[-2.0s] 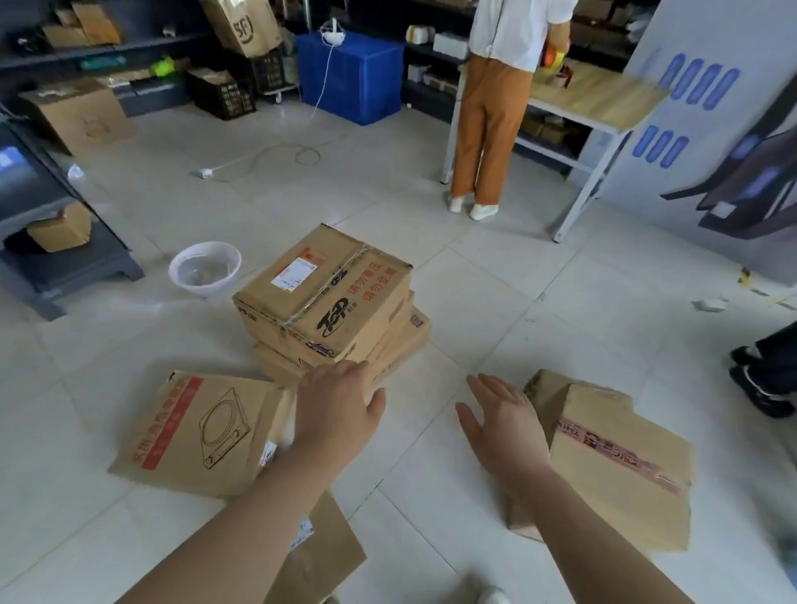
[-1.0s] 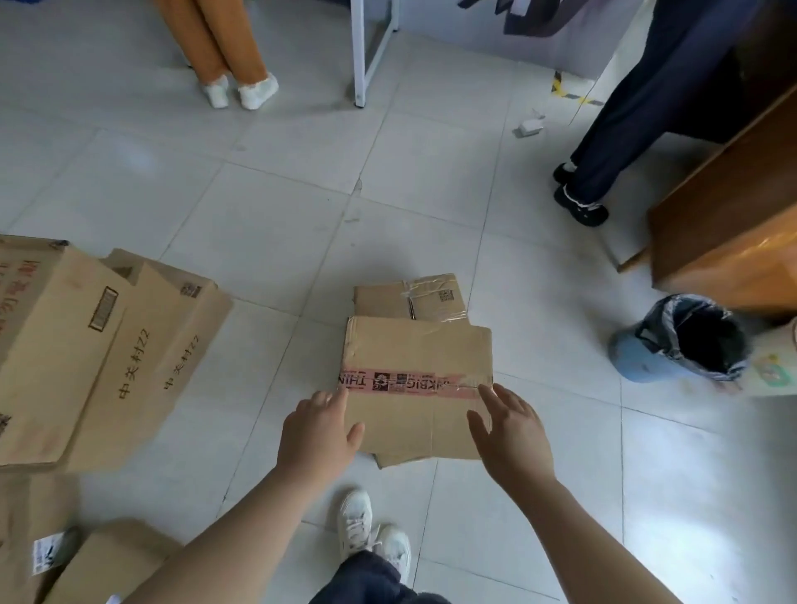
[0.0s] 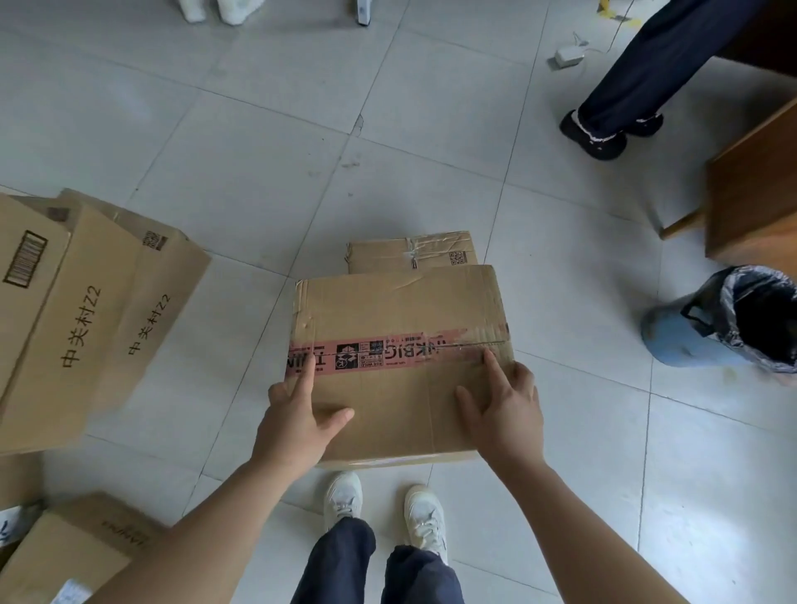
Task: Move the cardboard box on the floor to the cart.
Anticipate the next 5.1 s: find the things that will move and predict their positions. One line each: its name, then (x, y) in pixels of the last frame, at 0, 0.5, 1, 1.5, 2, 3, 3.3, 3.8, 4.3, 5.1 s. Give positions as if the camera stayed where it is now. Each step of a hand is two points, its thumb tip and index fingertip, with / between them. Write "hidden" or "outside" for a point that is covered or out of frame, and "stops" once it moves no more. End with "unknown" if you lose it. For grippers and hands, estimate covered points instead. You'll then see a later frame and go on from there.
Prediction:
cardboard box with pink tape: (398, 361) (191, 332) hidden hidden hidden hidden hidden hidden hidden outside
left hand: (352, 405)/(307, 347) (98, 473)/outside unknown
right hand: (460, 387)/(489, 347) (312, 336)/(342, 234) unknown

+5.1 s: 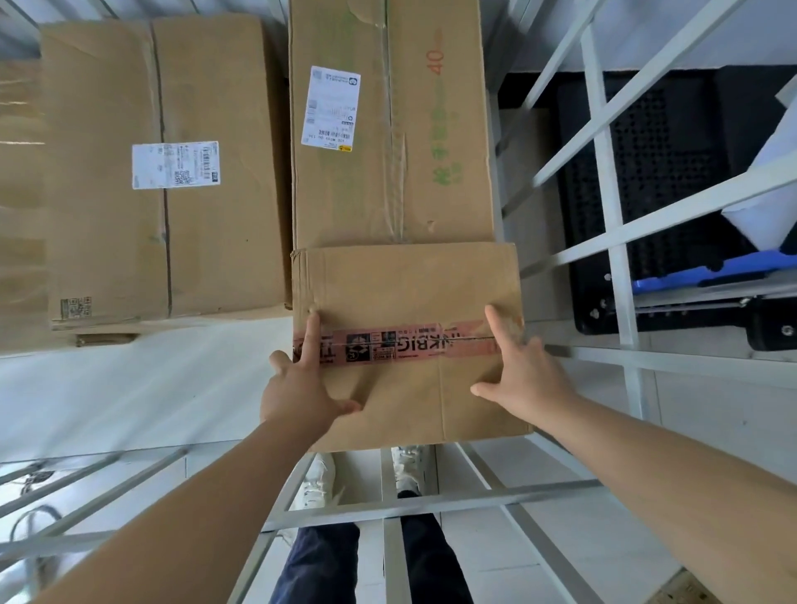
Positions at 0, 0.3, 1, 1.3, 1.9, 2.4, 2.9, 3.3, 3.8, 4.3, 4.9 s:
cardboard box with pink tape: (408, 345) (412, 353) (432, 388) (432, 388) (432, 388) (432, 388) hidden hidden hidden hidden hidden
left hand: (363, 405)/(313, 307) (363, 416)/(315, 317) (373, 339)/(347, 286) (398, 255)/(369, 181) unknown
right hand: (470, 384)/(492, 302) (475, 396)/(494, 312) (464, 321)/(479, 267) (504, 251)/(523, 165) unknown

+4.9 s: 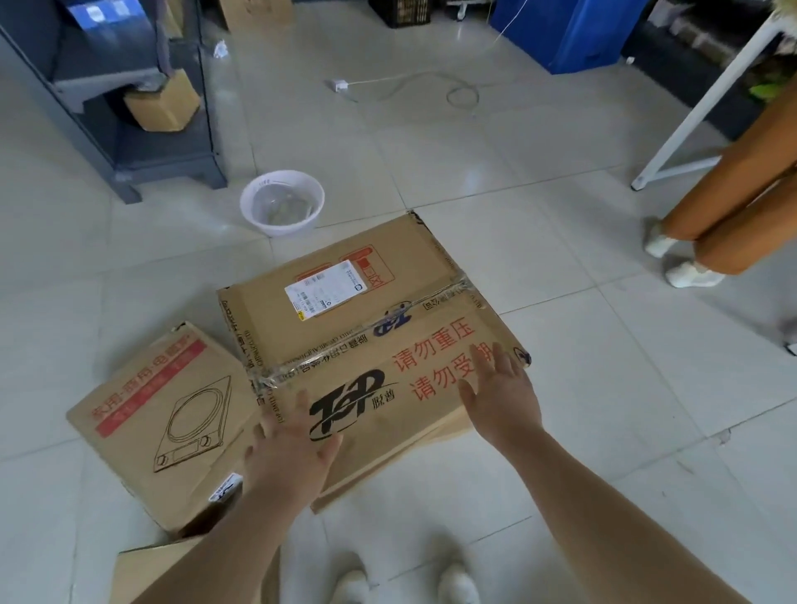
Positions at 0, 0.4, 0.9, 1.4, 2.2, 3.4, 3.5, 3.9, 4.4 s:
cardboard box with TOP logo and red text: (367, 336) (365, 345) (320, 345) (138, 357) (151, 389) (148, 406) stops
large plain cardboard box with label and QR code: (386, 458) (386, 458) (386, 458) (386, 458) (386, 458) (386, 458) (386, 458) (366, 372) (413, 380)
left hand: (338, 425)/(298, 380) (346, 417)/(297, 391) (296, 419)/(232, 407) (55, 442)/outside (78, 444)/(29, 453) (208, 417)/(187, 406) (249, 421)/(224, 409) (314, 453)/(280, 425) (390, 474)/(363, 443)
right hand: (461, 374)/(476, 338) (461, 348)/(480, 313) (394, 338)/(418, 295) (174, 330)/(201, 278) (160, 366)/(180, 322) (262, 365)/(268, 341) (294, 371)/(299, 347) (380, 429)/(383, 392) (424, 443)/(438, 409)

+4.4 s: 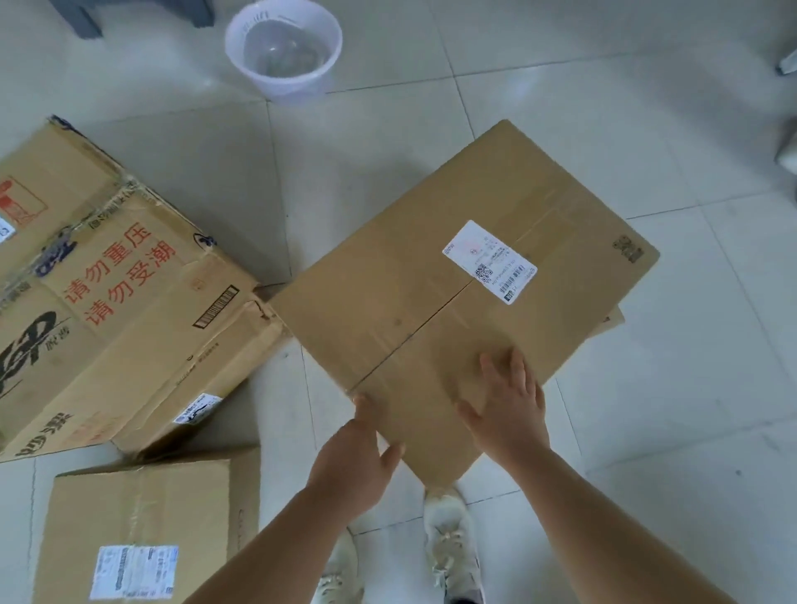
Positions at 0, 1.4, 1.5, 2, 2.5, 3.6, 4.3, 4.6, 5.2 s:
large plain cardboard box with label and QR code: (463, 299) (474, 293) (478, 290) (454, 214) outside hidden hidden hidden hidden
left hand: (404, 436)/(368, 385) (413, 369)/(369, 291) (420, 358)/(370, 282) (367, 280)/(242, 171) unknown
right hand: (458, 395)/(484, 348) (522, 412)/(576, 386) (531, 405)/(586, 378) (612, 328)/(697, 247) unknown

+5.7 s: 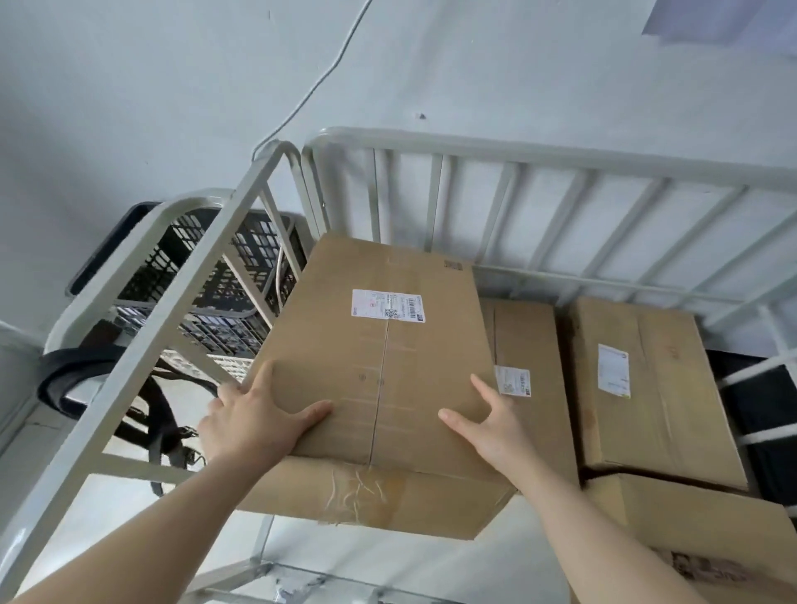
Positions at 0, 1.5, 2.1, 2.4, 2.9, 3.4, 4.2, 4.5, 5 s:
large plain cardboard box with label and QR code: (384, 367) (366, 360) (367, 350) stops
left hand: (330, 397)/(271, 361) (325, 421)/(286, 387) (341, 395)/(335, 378) (403, 378)/(396, 363) outside/(774, 499) unknown
right hand: (441, 411)/(472, 371) (396, 419)/(429, 383) (428, 401)/(436, 388) (483, 394)/(494, 369) outside unknown

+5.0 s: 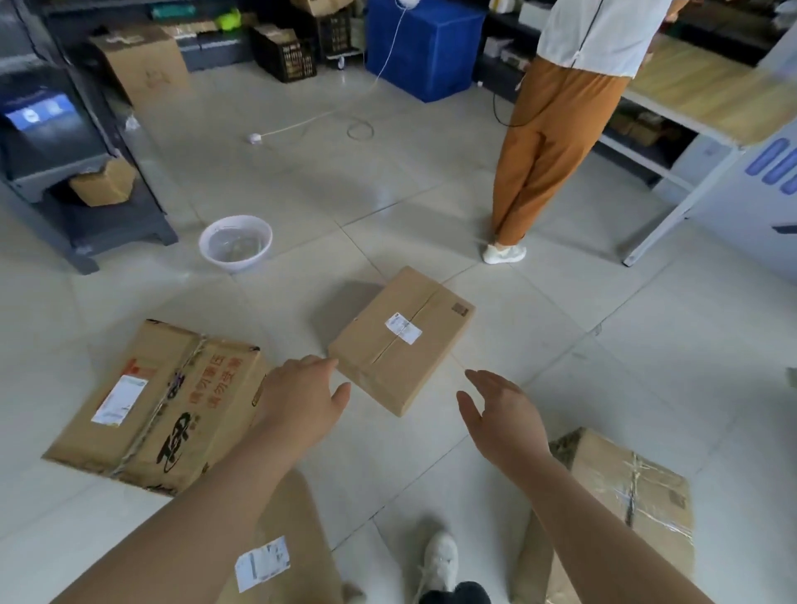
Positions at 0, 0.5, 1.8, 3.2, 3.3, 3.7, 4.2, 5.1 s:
large cardboard box with label and nicked edge: (402, 339) (402, 339) (399, 325) outside outside hidden hidden hidden
left hand: (348, 376)/(337, 352) (377, 335)/(367, 330) (378, 329)/(360, 313) unknown
right hand: (464, 392)/(467, 376) (438, 342)/(440, 334) (416, 340)/(434, 334) (2, 587)/outside outside unknown

